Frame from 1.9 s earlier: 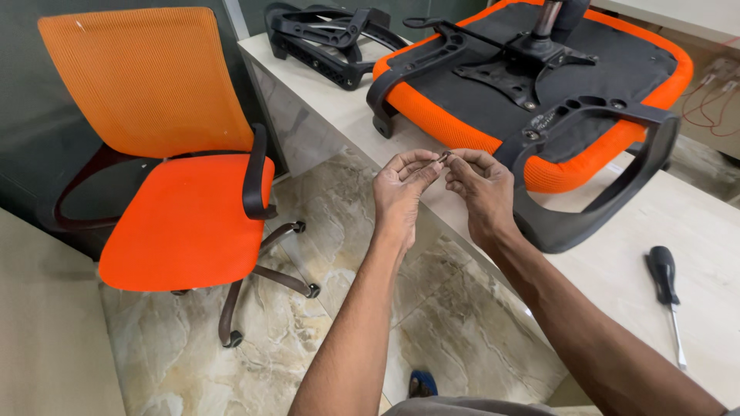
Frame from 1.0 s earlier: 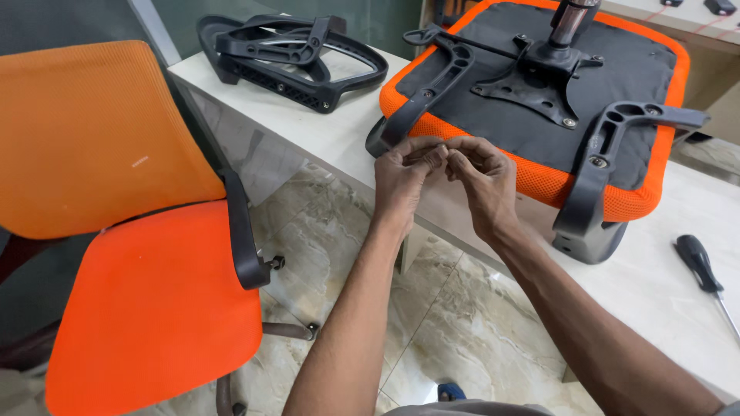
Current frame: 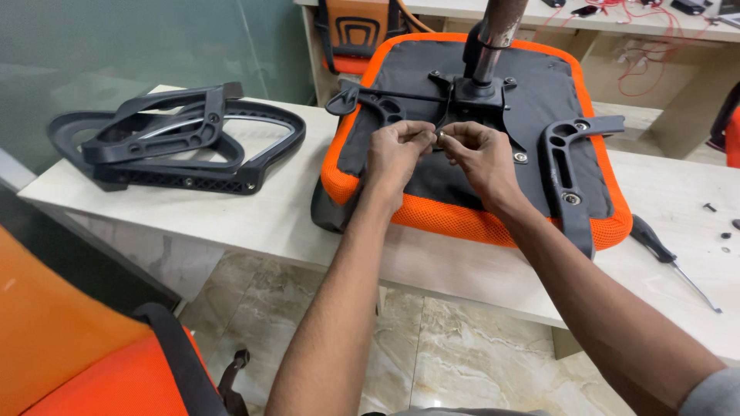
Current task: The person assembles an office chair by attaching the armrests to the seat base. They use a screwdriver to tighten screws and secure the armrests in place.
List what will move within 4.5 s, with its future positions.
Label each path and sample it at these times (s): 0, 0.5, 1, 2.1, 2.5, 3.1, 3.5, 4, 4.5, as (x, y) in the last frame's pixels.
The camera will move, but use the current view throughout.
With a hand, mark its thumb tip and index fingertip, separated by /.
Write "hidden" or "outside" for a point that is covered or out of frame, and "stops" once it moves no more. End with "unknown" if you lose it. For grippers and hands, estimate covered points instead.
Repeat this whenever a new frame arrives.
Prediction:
left hand: (430, 131)/(432, 127) (417, 115)/(422, 112) (418, 119)/(423, 119) stops
right hand: (443, 137)/(441, 135) (441, 140)/(445, 135) (432, 148)/(442, 147) (434, 136)/(441, 128) (434, 144)/(436, 140) (442, 145)/(442, 138) (432, 150)/(437, 141) (425, 149)/(443, 139) (425, 150)/(441, 144)

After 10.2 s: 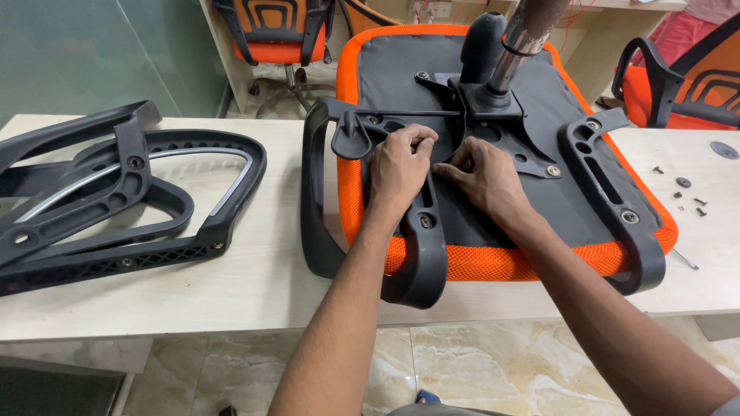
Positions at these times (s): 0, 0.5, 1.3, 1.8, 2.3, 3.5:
right hand: (441, 171)/(464, 170) (443, 173)/(451, 161) (443, 173)/(453, 168) (445, 173)/(465, 173) (446, 175)/(452, 168) (446, 173)/(462, 169)

